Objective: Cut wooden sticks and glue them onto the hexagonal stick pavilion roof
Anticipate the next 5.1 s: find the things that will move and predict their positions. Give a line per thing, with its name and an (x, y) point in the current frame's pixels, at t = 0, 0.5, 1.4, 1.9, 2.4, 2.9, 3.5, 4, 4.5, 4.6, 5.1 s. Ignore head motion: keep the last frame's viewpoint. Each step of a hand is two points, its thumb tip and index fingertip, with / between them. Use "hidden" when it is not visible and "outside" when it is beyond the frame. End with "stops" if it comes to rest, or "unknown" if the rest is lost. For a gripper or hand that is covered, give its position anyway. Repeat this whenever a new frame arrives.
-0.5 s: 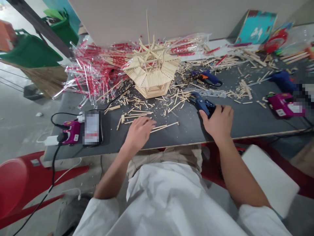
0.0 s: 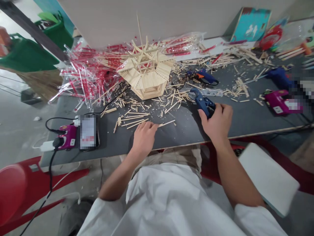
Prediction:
blue cutting pliers: (206, 105) (209, 104) (173, 114) (170, 113) (170, 113) (169, 113) (193, 100) (205, 106) (201, 105) stops
short wooden stick: (160, 125) (156, 119) (162, 103) (160, 101) (161, 101) (160, 102) (160, 112) (159, 107) (163, 111) stops
left hand: (153, 129)/(158, 126) (149, 128)/(155, 125) (166, 100)/(163, 111) (164, 100)/(160, 111) (164, 102)/(161, 112) (163, 102)/(161, 112) (160, 106)/(161, 115) (157, 109)/(160, 113) (160, 113)/(161, 114) stops
right hand: (200, 111)/(214, 103) (204, 112)/(214, 103) (176, 118)/(173, 124) (173, 118)/(170, 122) (172, 119)/(174, 127) (171, 119)/(173, 125) (190, 109)/(190, 117) (200, 111)/(217, 109) (169, 116)/(170, 112) (163, 116)/(165, 112) (165, 112)/(171, 108)

